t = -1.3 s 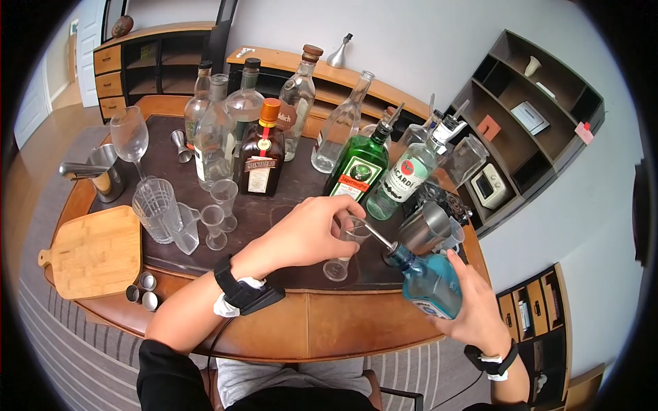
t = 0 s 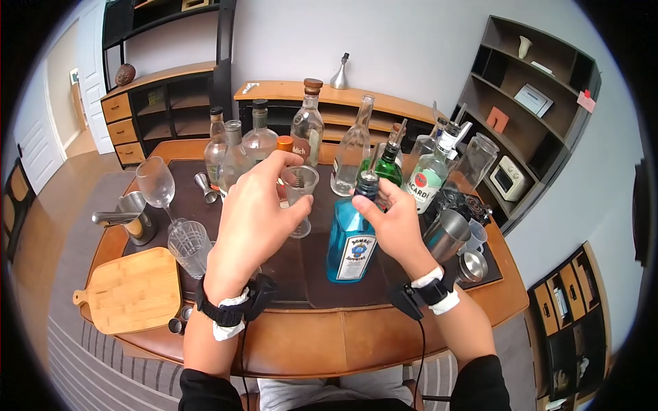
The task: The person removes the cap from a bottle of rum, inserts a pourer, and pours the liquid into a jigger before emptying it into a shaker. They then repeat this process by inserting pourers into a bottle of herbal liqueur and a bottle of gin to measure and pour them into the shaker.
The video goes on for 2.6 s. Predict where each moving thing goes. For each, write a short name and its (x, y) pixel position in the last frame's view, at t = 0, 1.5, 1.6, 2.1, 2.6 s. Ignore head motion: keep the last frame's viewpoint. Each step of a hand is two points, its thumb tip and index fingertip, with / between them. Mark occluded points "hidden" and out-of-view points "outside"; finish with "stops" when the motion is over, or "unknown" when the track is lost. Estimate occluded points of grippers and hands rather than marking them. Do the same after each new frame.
blue Bombay gin bottle: (353, 234) (347, 186) stops
clear plastic jigger: (299, 199) (378, 237) (388, 232) (432, 203) (439, 198)
steel shaker tin: (445, 236) (436, 242) (432, 243) (428, 242) hidden
left hand: (304, 201)/(297, 165) (388, 231)/(382, 198) (399, 222)/(392, 192) (442, 202)/(432, 188) (451, 205)/(437, 188)
right hand: (353, 198)/(355, 189) (432, 253)/(449, 219) (430, 256)/(446, 221) (432, 259)/(444, 222) unknown

